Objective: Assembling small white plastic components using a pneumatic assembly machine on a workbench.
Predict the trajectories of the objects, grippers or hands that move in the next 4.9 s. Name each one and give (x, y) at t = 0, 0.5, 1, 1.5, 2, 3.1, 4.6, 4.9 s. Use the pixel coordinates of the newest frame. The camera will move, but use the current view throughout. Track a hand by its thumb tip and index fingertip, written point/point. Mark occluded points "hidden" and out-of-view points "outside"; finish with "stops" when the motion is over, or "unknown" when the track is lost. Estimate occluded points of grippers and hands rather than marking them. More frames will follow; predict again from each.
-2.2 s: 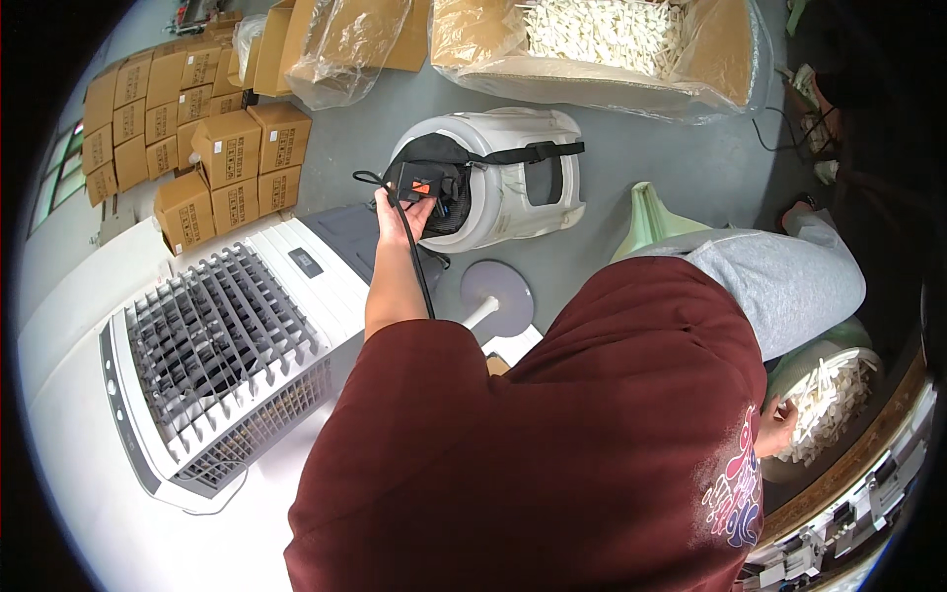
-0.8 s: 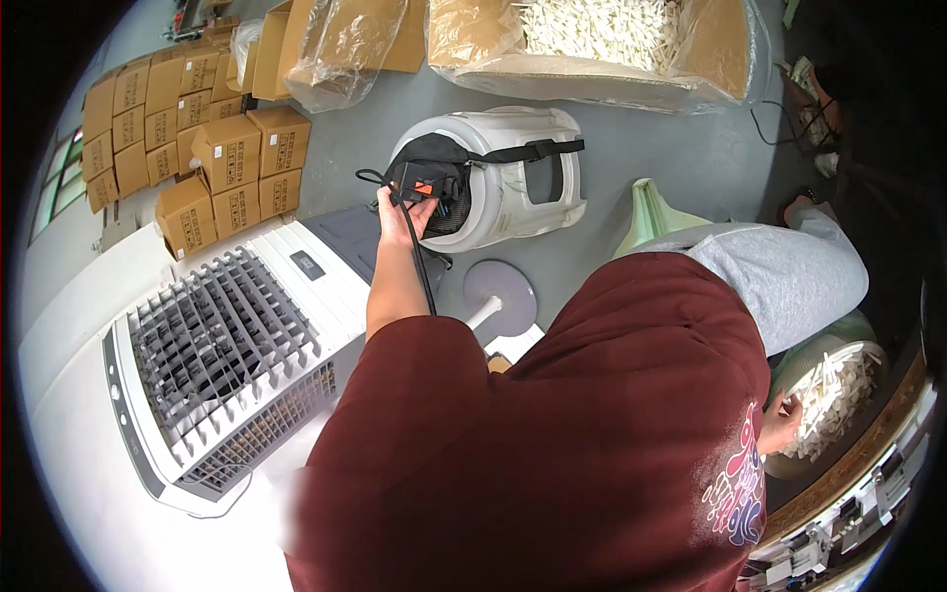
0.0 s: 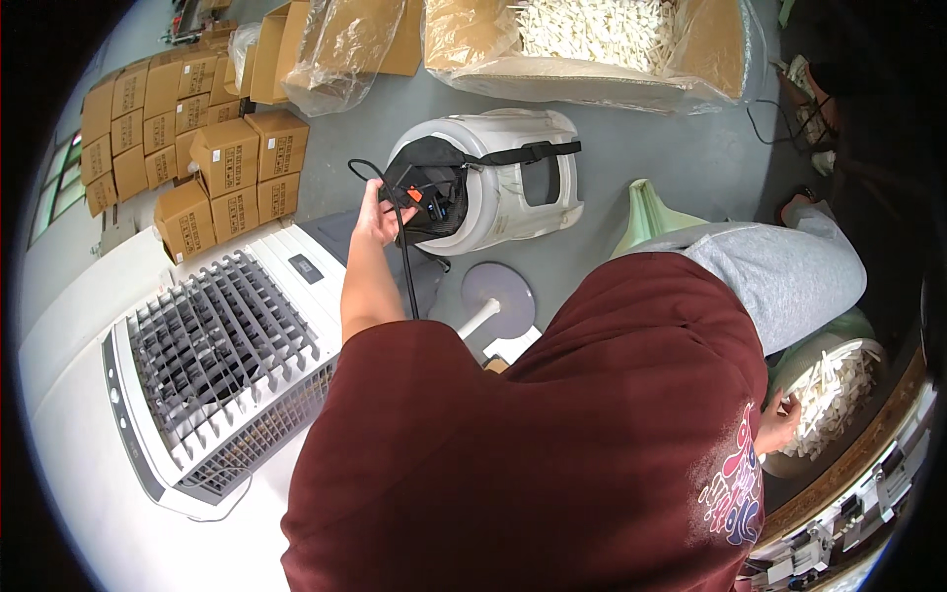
black device with orange label and cable: (407, 192) (424, 208) (429, 206) (427, 205) hidden hidden hidden hidden
round basin of white plastic parts: (826, 397) (825, 395) (824, 397) (824, 398) (816, 394) (790, 384) (823, 520) (823, 520)
left hand: (382, 177)/(406, 193) (409, 184)/(397, 207) (418, 181)/(392, 202) (391, 159)/(338, 176) unknown
right hand: (782, 390)/(792, 396) (781, 391)/(792, 395) (780, 392)/(790, 396) (778, 391)/(787, 394) (766, 386)/(776, 390) (740, 377)/(746, 381) unknown

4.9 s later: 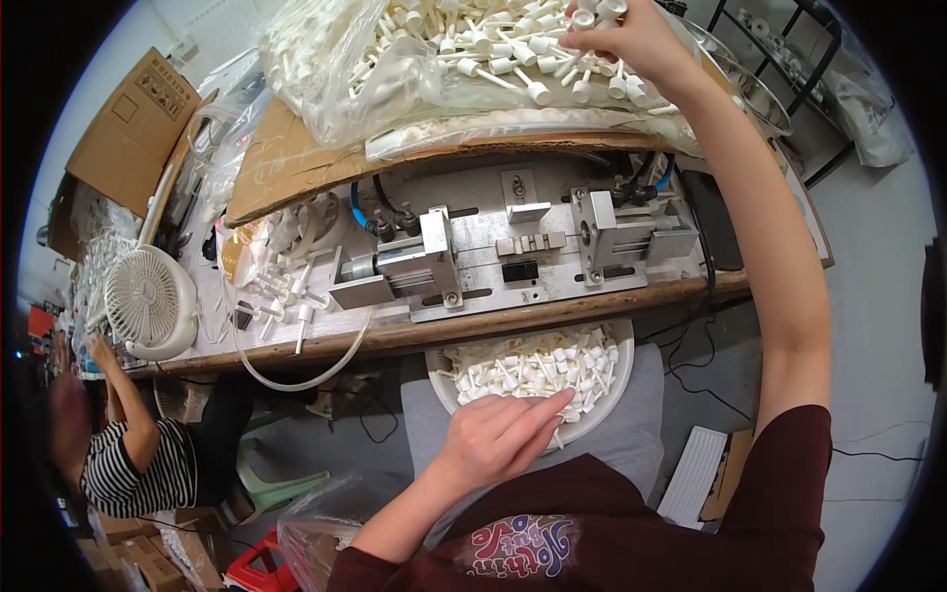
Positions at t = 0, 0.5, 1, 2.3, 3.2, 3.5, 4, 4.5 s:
bunch of white plastic applicator caps: (595, 15) (614, 255) (600, 305) (605, 350) (633, 333) (637, 338) (615, 311) (591, 274)
white plastic applicator cap: hidden hidden (544, 293) (521, 271) hidden hidden hidden hidden
white plastic applicator cap: hidden hidden hidden (572, 307) (517, 247) (519, 265) hidden hidden
white plastic applicator cap: hidden hidden hidden hidden (615, 332) (601, 324) (516, 248) (521, 263)
left hand: (546, 417)/(563, 393) (583, 327)/(567, 278) (563, 346)/(556, 306) (568, 357)/(572, 311) (517, 307)/(524, 281) (569, 358)/(570, 315) (522, 309)/(527, 283) (537, 300)/(529, 262)
right hand: (569, 34)/(574, 17) (558, 266)/(585, 234) (563, 305)/(588, 280) (581, 347)/(581, 309) (599, 330)/(611, 311) (595, 335)/(601, 311) (573, 359)/(611, 272) (584, 316)/(594, 284)

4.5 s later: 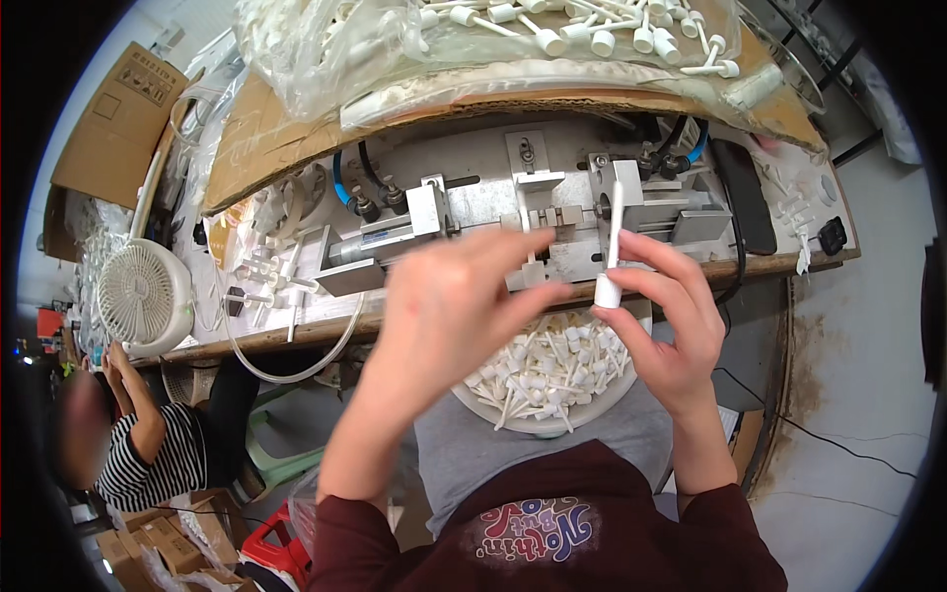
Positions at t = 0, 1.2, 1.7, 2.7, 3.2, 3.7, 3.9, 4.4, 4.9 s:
bunch of white plastic applicator caps: (611, 259) (523, 219) (528, 262) hidden hidden hidden hidden hidden hidden
white plastic applicator cap: (528, 244) (501, 99) (490, 213) (526, 217) (532, 245) hidden hidden hidden hidden
bunch of white plastic applicator caps: hidden hidden hidden outside (637, 45) (664, 218) (691, 231) (680, 284) (627, 343)
white plastic applicator cap: hidden hidden hidden hidden hidden (537, 309) (524, 267) (524, 217) (532, 267)
left hand: (547, 289)/(538, 243) (515, 153)/(518, 92) (493, 279)/(504, 226) (534, 292)/(537, 262) (541, 306)/(535, 270) (546, 362)/(536, 312) (539, 309)/(532, 274) (535, 290)/(537, 259) (577, 346)/(571, 305)
right hand: (601, 308)/(615, 273) (544, 294)/(536, 268) (537, 301)/(545, 271) (572, 9)/outside (644, 32)/(624, 19) (654, 213)/(647, 195) (668, 226)/(681, 195) (655, 274)/(677, 233) (605, 316)/(592, 283)

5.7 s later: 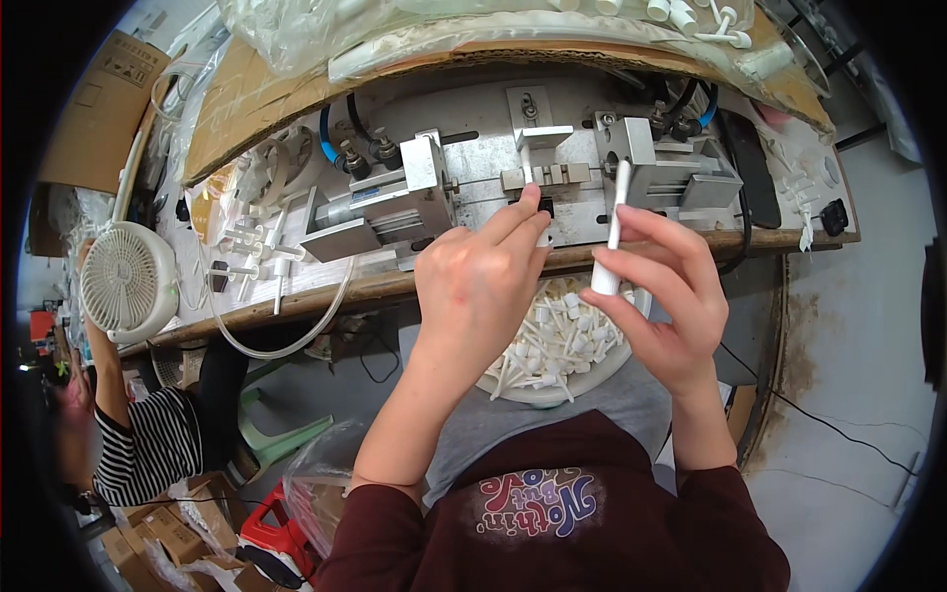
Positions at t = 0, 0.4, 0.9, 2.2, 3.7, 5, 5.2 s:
round basin of white plastic parts: (559, 337) (559, 337) (559, 337) (573, 338) (546, 356) (527, 365) (535, 370)
bunch of white plastic applicator caps: (611, 244) (536, 215) (528, 213) hidden hidden hidden hidden
white plastic applicator cap: (528, 178) (550, 334) hidden hidden hidden hidden hidden
left hand: (541, 250)/(542, 219) (544, 368)/(549, 341) (561, 354)/(557, 314) (517, 345)/(490, 293) (445, 336)/(416, 305) (451, 353)/(419, 312) (451, 359)/(416, 317)
right hand: (592, 295)/(606, 254) (551, 261)/(551, 238) (540, 247)/(538, 220) (535, 348)/(540, 293) (542, 375)/(533, 368) unknown

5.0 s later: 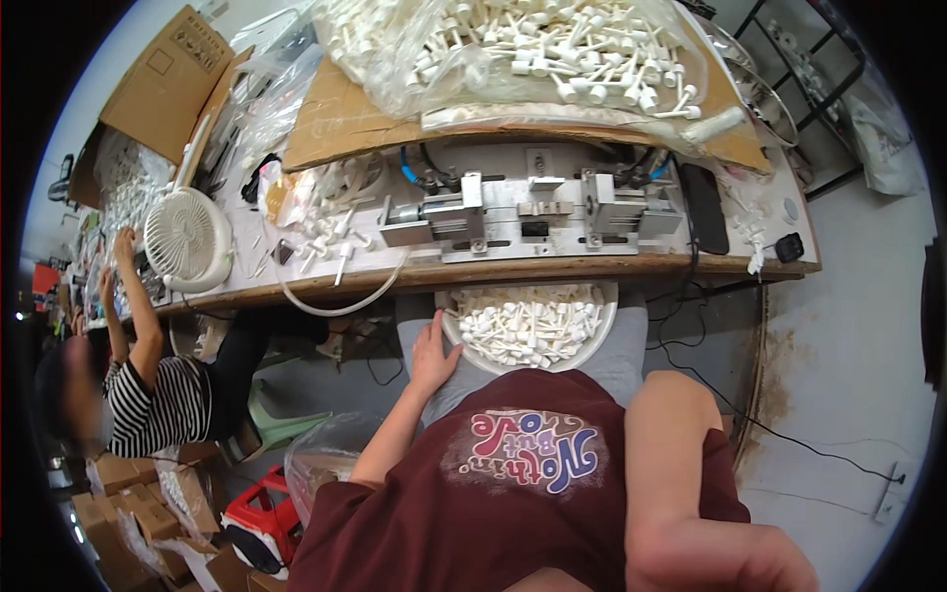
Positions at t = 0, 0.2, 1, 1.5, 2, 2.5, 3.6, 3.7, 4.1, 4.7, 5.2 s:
round basin of white plastic parts: (528, 323) (534, 318) (563, 303) stops
bunch of white plastic applicator caps: hidden hidden hidden hidden (591, 69) (591, 63) (620, 211) (624, 215) (629, 234) (619, 246) (616, 251)
white plastic applicator cap: hidden hidden hidden hidden hidden hidden (560, 249) (548, 235) (537, 210) (534, 210) hidden
left hand: (459, 348)/(438, 311) (459, 352)/(436, 313) (449, 344)/(421, 308) (454, 339)/(435, 300) (465, 335)/(452, 296) (471, 331)/(457, 290) (553, 286)/(559, 256) (547, 275)/(549, 247) (538, 258)/(544, 238) (531, 259)/(537, 238) (568, 314)/(569, 246)

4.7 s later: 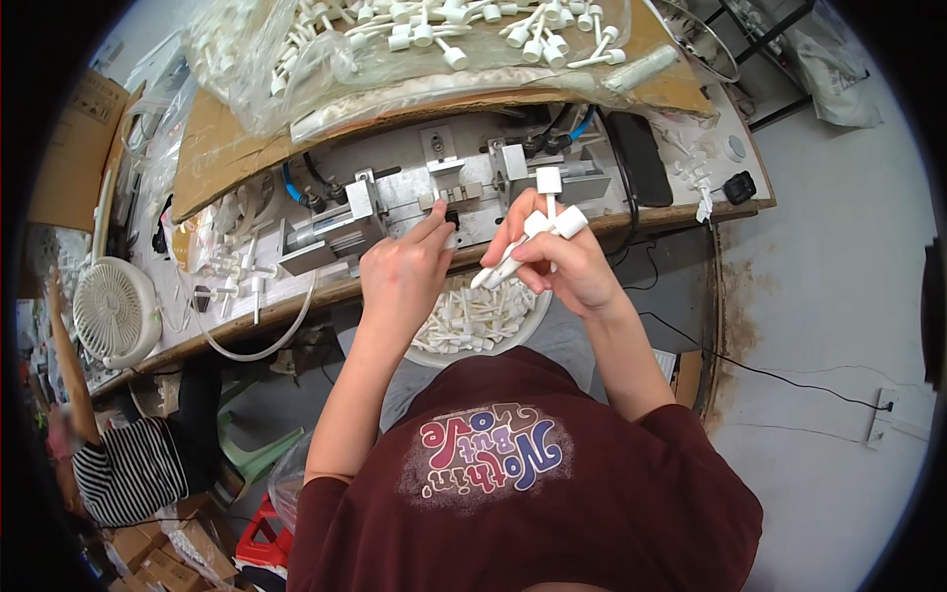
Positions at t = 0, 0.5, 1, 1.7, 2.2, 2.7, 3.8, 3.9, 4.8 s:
bunch of white plastic applicator caps: (536, 229) (532, 238) (560, 218) (557, 230) (549, 237) (528, 258) (546, 270) (563, 259) (545, 269)
white plastic applicator cap: hidden (491, 286) (498, 280) (438, 205) (440, 198) (445, 215) hidden hidden hidden
white plastic applicator cap: hidden hidden hidden hidden hidden hidden (463, 302) (447, 250) (440, 198)
left hand: (444, 254)/(446, 229) (490, 316)/(477, 241) (483, 324)/(466, 251) (448, 255)/(448, 232) (452, 250)/(453, 227) (464, 247)/(461, 215) (463, 345)/(466, 297) (459, 295)/(453, 257) (451, 250)/(451, 229)
right hand: (521, 250)/(518, 237) (523, 254)/(517, 243) (544, 206)/(533, 212) (529, 226)/(521, 228) (522, 235)/(515, 237) (496, 272)/(493, 276) (513, 288)/(508, 285) (524, 271)/(519, 261) (507, 274)/(513, 261)

